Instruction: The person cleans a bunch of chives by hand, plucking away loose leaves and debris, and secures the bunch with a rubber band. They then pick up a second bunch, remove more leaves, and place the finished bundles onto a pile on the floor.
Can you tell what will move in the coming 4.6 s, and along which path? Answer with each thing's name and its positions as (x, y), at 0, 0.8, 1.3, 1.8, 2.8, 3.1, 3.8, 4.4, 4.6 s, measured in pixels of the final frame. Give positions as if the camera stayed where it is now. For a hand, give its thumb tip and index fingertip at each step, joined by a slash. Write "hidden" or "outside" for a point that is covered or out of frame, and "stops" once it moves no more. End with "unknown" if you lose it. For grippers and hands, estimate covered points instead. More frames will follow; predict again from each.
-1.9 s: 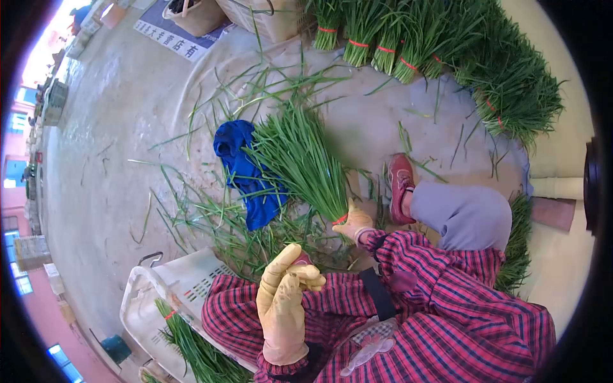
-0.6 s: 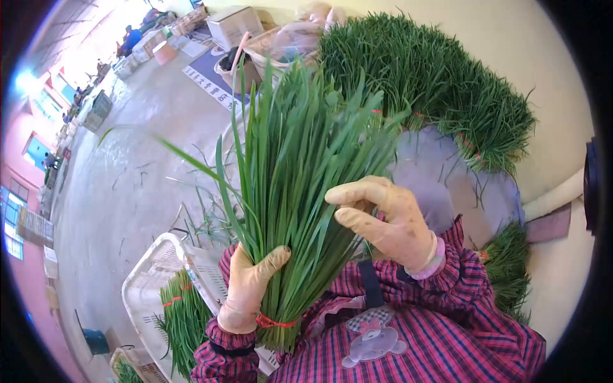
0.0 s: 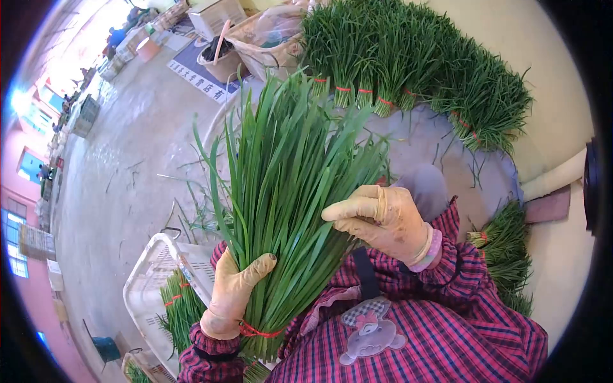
chive bunch with red band: (285, 215) (291, 251) (291, 253) (291, 256) (288, 252) (287, 253) (268, 257) (263, 247) (270, 243)
left hand: (274, 257)/(266, 233) (275, 276)/(276, 262) (273, 273)/(275, 264) (282, 279)/(279, 266) (274, 281)/(271, 270) (272, 283)/(269, 268) (248, 294)/(240, 274) (236, 287)/(230, 273) (242, 286)/(236, 271)
right hand: (341, 226)/(332, 211) (327, 248)/(320, 235) (326, 248)/(319, 238) (327, 260)/(321, 250) (323, 220)/(324, 226) (321, 245)/(310, 223) (343, 225)/(344, 211) (307, 251)/(297, 237) (320, 251)/(305, 237)

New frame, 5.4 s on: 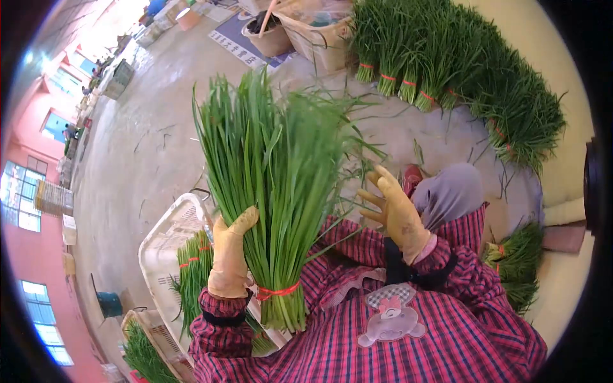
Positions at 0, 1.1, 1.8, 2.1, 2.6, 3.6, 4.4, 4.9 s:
chive bunch with red band: (276, 196) (341, 160) (346, 132) (349, 135) (359, 141) (342, 131) (342, 127) (342, 132)
left hand: (255, 209)/(254, 196) (289, 195)/(296, 177) (330, 171)/(327, 162) (336, 170)/(331, 161) (360, 178)/(348, 162) (330, 149)/(320, 140) (346, 152)/(334, 140) (356, 156)/(343, 143)
right hand: (378, 181)/(370, 171) (370, 147)/(354, 147) (373, 155)/(367, 145) (377, 159)/(369, 150) (382, 152)/(380, 148) (380, 164)/(372, 146) (362, 146)/(363, 135) (368, 126)/(368, 118)

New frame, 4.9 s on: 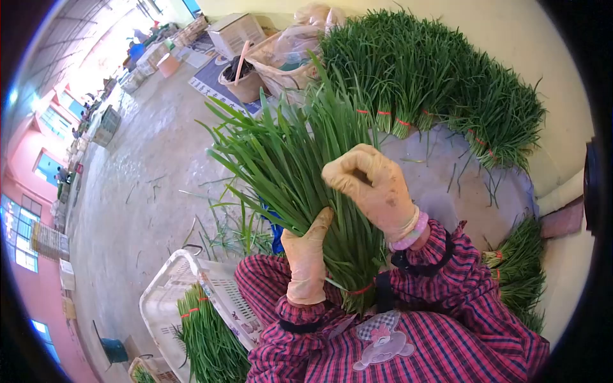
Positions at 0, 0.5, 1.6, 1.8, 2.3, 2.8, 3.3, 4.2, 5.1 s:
chive bunch with red band: (311, 190) (312, 171) (317, 159) (320, 157) (330, 190) (296, 188) (287, 210) (337, 222) (336, 237)
left hand: (326, 211)/(314, 200) (331, 211)/(316, 198) (339, 212)/(323, 197) (341, 214)/(323, 199) (356, 222)/(343, 205) (275, 209)/(268, 194) (233, 180)/(247, 170) (328, 244)/(325, 240) (310, 228)/(351, 234)
right hand: (330, 188)/(330, 179) (310, 203)/(311, 195) (316, 194)/(312, 182) (316, 196)/(317, 190) (315, 154)/(313, 136) (438, 76)/(427, 59) (333, 282)/(332, 243) (367, 255)/(354, 262) (377, 199)/(375, 197)

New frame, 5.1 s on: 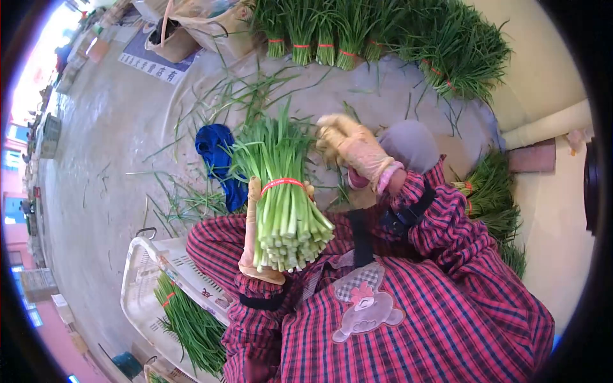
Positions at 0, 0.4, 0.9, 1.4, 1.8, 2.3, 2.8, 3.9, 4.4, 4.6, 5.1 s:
chive bunch with red band: (283, 187) (286, 177) (302, 179) (296, 188) (291, 188) (283, 191) (277, 189) (272, 187) (273, 184) (273, 186) (268, 183)
single chive leaf: hidden hidden hidden hidden (329, 234) (439, 253) hidden hidden hidden hidden hidden
left hand: (250, 182)/(300, 180) (256, 180)/(288, 168) (284, 170)/(315, 173) (276, 170)/(305, 175) (266, 171)/(294, 168) (257, 171)/(279, 164) (252, 172)/(279, 162) (268, 180)/(284, 164) (252, 178)/(275, 163) (256, 178)/(274, 166) (249, 173)/(282, 165)
right hand: (325, 135)/(323, 132) (320, 193)/(300, 175) (332, 206)/(317, 197) (318, 200)/(304, 192) (328, 228)/(318, 227) (570, 220)/(565, 233) (296, 207)/(297, 196) (285, 201)/(287, 178) (288, 189)/(288, 175) (294, 184)/(294, 175) (308, 187)/(313, 182)

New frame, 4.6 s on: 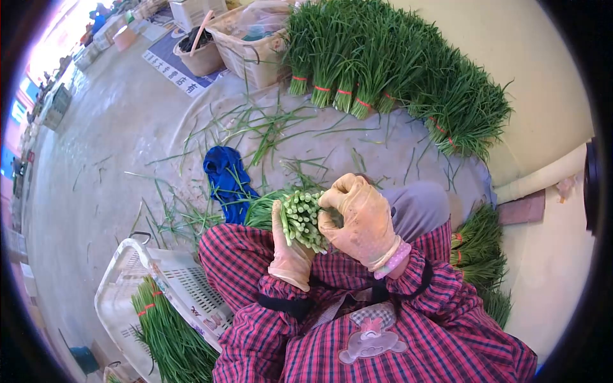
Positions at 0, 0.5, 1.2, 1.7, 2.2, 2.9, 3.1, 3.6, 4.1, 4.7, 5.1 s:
chive bunch with red band: (295, 214) (290, 211) (295, 216) (290, 216) (285, 211) (282, 208) (293, 211) (296, 213) (277, 209) (292, 211) (297, 214)
single chive leaf: hidden hidden hidden hidden hidden hidden (352, 226) (386, 96) hidden hidden hidden
left hand: (279, 204)/(300, 195) (275, 197)/(306, 196) (268, 201)/(296, 194) (273, 203)/(299, 197) (271, 200)/(301, 194) (271, 197)/(300, 194) (270, 197)/(303, 192) (270, 200)/(298, 188) (269, 201)/(302, 194) (265, 200)/(293, 189) (263, 204)/(299, 189)
right hand: (325, 213)/(329, 204) (336, 218)/(340, 214) (531, 208)/(537, 210) (328, 235)/(323, 216) (325, 228)/(322, 215) (331, 227)/(336, 224) (383, 226)/(391, 227) (441, 160)/(439, 146) (312, 237)/(309, 222) (506, 170)/(506, 158) (375, 200)/(367, 185)

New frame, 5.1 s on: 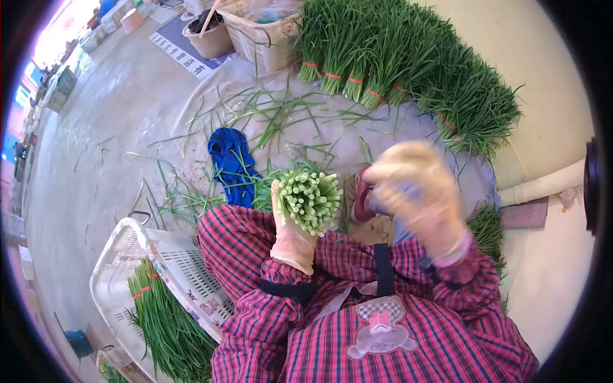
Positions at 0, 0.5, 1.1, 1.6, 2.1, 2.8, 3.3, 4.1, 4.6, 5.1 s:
chive bunch with red band: (305, 197) (290, 194) (300, 196) (299, 195) (311, 186) stops
left hand: (269, 185)/(308, 172) (270, 182)/(303, 173) (272, 186)/(292, 170) (277, 188)/(299, 174) (283, 182)/(312, 175) (291, 176)/(325, 175) (288, 176)/(317, 178) (280, 175)/(308, 177) stops
right hand: (391, 184)/(385, 168) (325, 221)/(327, 213) (550, 142)/(545, 131) (329, 238)/(335, 229) (353, 214)/(349, 195) (355, 208)/(351, 197) (358, 225)/(356, 218) (467, 144)/(475, 124) (350, 202)/(352, 194) (412, 205)/(420, 199)

